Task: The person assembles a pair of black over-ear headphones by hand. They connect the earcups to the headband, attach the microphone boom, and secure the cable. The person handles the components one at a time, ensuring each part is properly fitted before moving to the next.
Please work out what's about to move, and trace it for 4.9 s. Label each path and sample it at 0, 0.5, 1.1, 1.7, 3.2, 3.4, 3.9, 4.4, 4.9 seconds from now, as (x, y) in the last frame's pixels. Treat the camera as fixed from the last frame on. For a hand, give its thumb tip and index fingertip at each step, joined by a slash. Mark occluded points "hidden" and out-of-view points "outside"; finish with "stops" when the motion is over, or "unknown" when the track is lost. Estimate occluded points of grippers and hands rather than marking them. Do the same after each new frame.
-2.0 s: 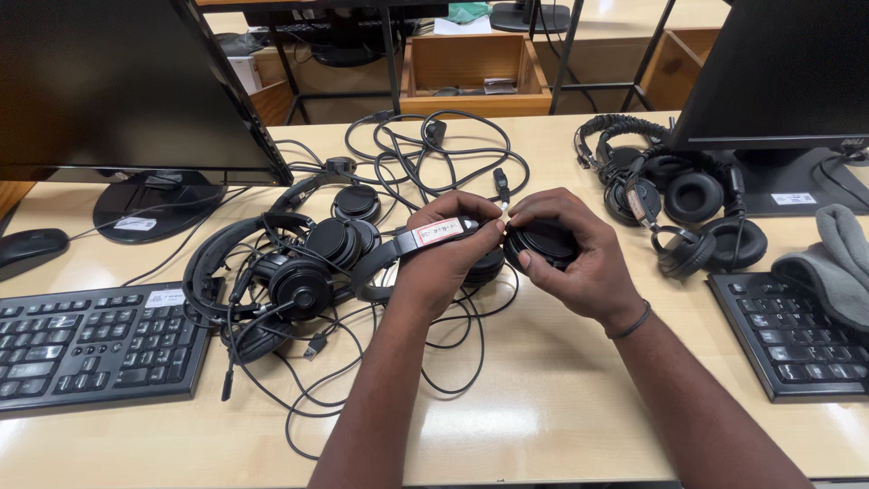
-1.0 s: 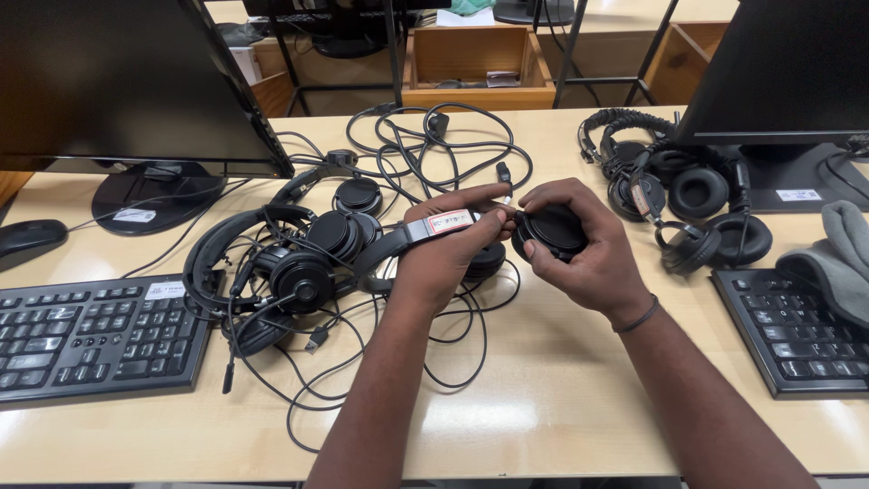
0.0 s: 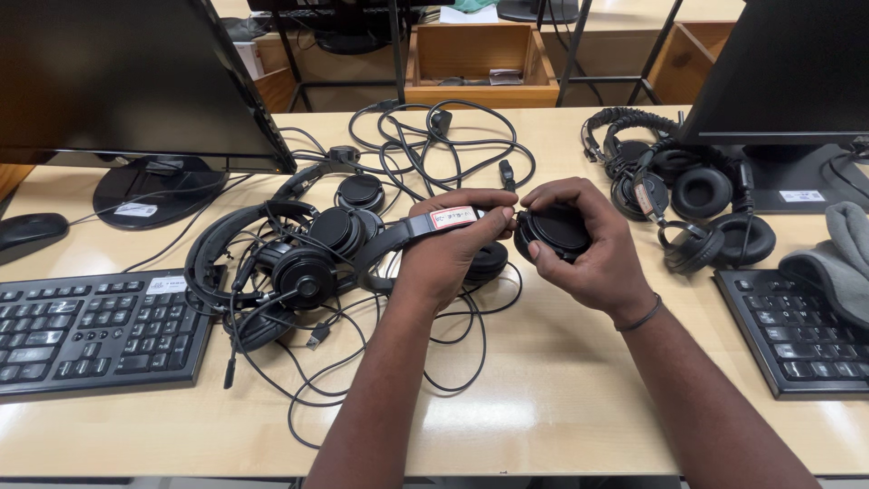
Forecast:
left hand: (509, 212)/(513, 196) (516, 217)/(516, 201) (519, 202)/(513, 200) (509, 214)/(499, 214) (506, 203)/(513, 204) (509, 205)/(515, 206) (516, 209)/(519, 209) (515, 215)/(513, 214) (512, 215)/(511, 211)
right hand: (533, 249)/(539, 207) (536, 246)/(544, 207) (560, 234)/(541, 200) (561, 230)/(541, 199) (560, 232)/(531, 207) (558, 233)/(532, 204) (551, 237)/(542, 207) (547, 240)/(540, 212) (545, 243)/(538, 213)

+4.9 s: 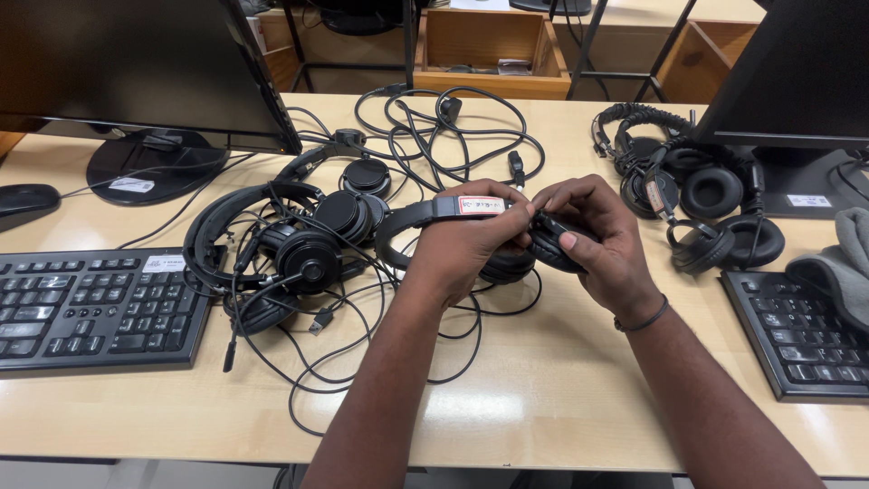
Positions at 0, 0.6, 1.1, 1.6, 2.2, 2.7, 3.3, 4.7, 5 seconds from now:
black headphones with red-and-white label: (471, 209) (475, 214) (481, 214) (480, 212) (481, 213) (481, 212) (478, 223) (496, 231) (497, 230)
left hand: (529, 208)/(527, 205) (544, 215)/(537, 209) (552, 219)/(542, 211) (548, 206)/(537, 209) (531, 230)/(524, 214) (528, 229)/(523, 214) (536, 238)/(523, 211) (552, 270)/(547, 234) (554, 262)/(548, 233)
right hand: (563, 238)/(555, 207) (567, 237)/(558, 206) (594, 223)/(561, 209) (592, 227)/(560, 210) (578, 235)/(552, 218) (579, 237)/(552, 220) (582, 242)/(554, 224) (593, 225)/(549, 236) (593, 225)/(557, 227)

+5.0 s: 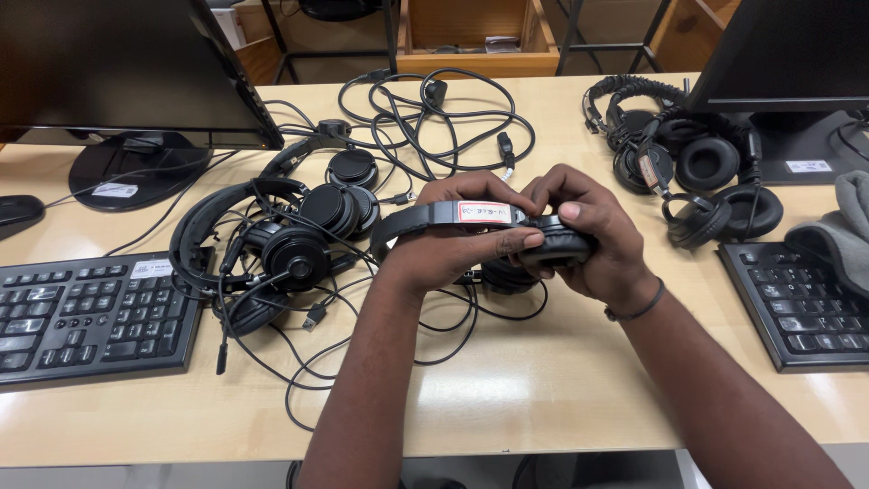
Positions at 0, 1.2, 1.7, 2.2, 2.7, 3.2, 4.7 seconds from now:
black headphones with red-and-white label: (478, 215) (495, 197) (502, 194) (488, 191) (490, 186) (491, 185) (513, 319)
left hand: (536, 245)/(530, 215) (497, 209)/(502, 194) (453, 153)/(530, 170) (458, 161)/(525, 139) (463, 158)/(529, 140) (477, 164)/(504, 139) (517, 203)/(534, 181)
right hand: (574, 204)/(540, 209) (488, 250)/(552, 225) (494, 243)/(551, 216) (496, 231)/(529, 224) (499, 218)/(541, 209) (502, 225)/(516, 179) (527, 220)/(574, 169)

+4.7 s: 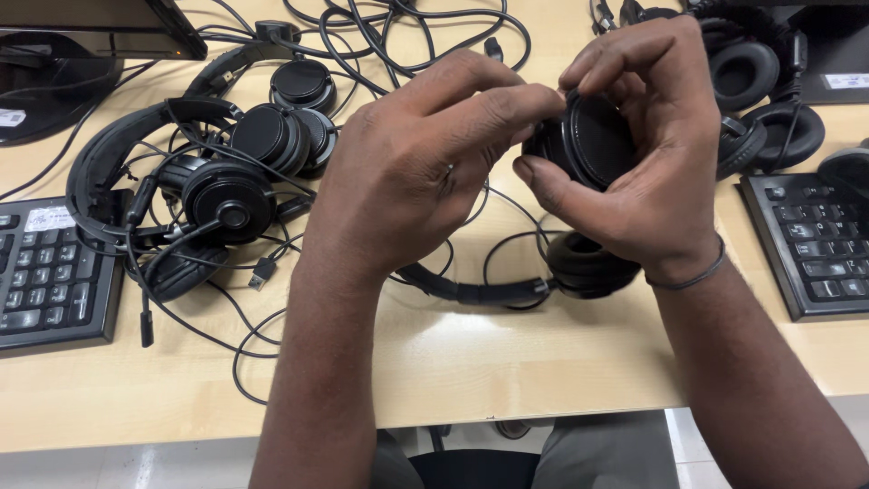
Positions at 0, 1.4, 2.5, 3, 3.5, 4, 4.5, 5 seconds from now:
black headphones with red-and-white label: (509, 291) (511, 283) (518, 292) (515, 292) (514, 303) (497, 308) (494, 306) (502, 302)
left hand: (518, 135)/(546, 103) (527, 118)/(530, 90) (517, 123)/(550, 93) (523, 124)/(536, 106) (524, 128)/(521, 101) (507, 145)/(509, 129) (530, 157)/(532, 135) (550, 167)/(559, 142)
right hand: (530, 159)/(600, 86) (531, 147)/(567, 94) (541, 146)/(590, 81) (537, 163)/(580, 99) (537, 162)/(577, 131) (540, 154)/(564, 156) (566, 168)/(587, 145) (575, 202)/(613, 148)

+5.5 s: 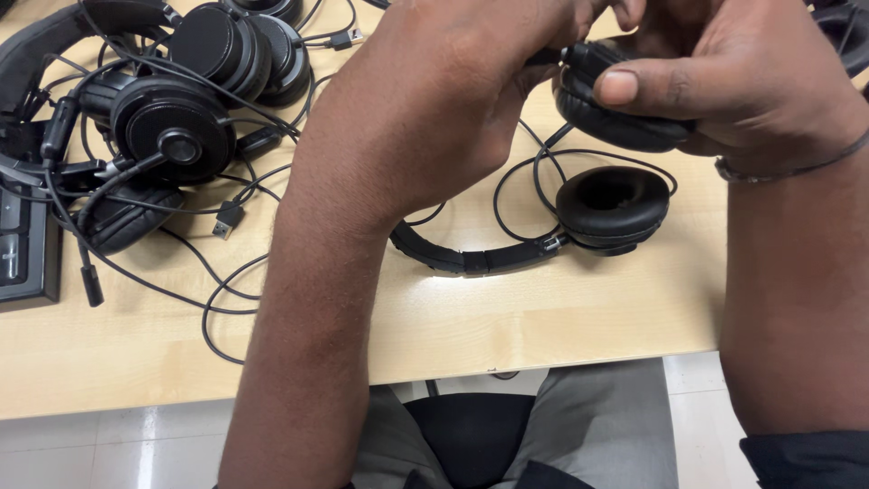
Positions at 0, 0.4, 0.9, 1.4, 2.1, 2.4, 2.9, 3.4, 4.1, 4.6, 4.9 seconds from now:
black headphones with red-and-white label: (498, 258) (499, 258) (517, 253) (517, 248) (523, 246) (521, 230) (507, 200) (508, 196) (489, 175) (491, 193) (495, 192)
left hand: (551, 61)/(567, 39) (505, 77)/(534, 21) (566, 124)/(540, 1) (564, 80)/outside (537, 57)/outside (545, 29)/outside (565, 32)/outside (562, 16)/outside (564, 38)/outside (563, 50)/outside (556, 42)/outside
right hand: (613, 85)/(637, 31) (584, 92)/(567, 13) outside (638, 73)/outside (609, 88)/outside (632, 69)/outside (624, 59)/outside (627, 51)/outside (619, 61)/outside (632, 56)/outside (636, 52)/outside

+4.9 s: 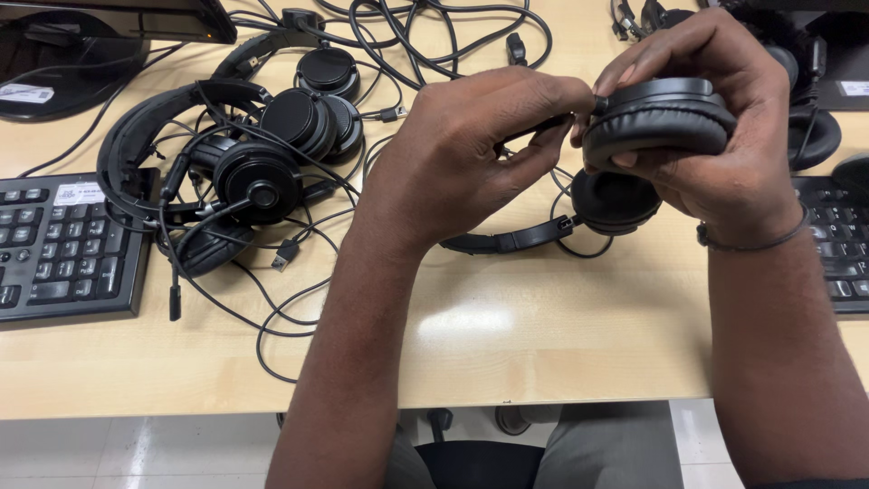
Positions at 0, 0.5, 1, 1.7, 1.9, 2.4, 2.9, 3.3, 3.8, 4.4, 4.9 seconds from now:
black headphones with red-and-white label: (519, 239) (516, 232) (514, 234) (509, 236) (510, 253) (483, 280) (478, 294) (482, 279) (486, 279) (500, 283) (513, 240)
left hand: (566, 138)/(591, 100) (563, 131)/(581, 96) (566, 136)/(567, 100) (564, 135)/(551, 103) (562, 134)/(548, 108) (513, 152)/(513, 124) (524, 159)/(526, 136) (531, 143)/(528, 115) (544, 152)/(540, 122) (538, 145)/(534, 124) (507, 119)/(505, 88)
right hand: (621, 149)/(641, 74) (606, 157)/(620, 81) (604, 157)/(603, 88) (595, 152)/(625, 87) (579, 143)/(623, 102) (542, 158)/(544, 174) (540, 163)/(555, 153) (562, 169)/(601, 123) (553, 166)/(596, 121) (558, 165)/(596, 115) (559, 128)/(617, 65)

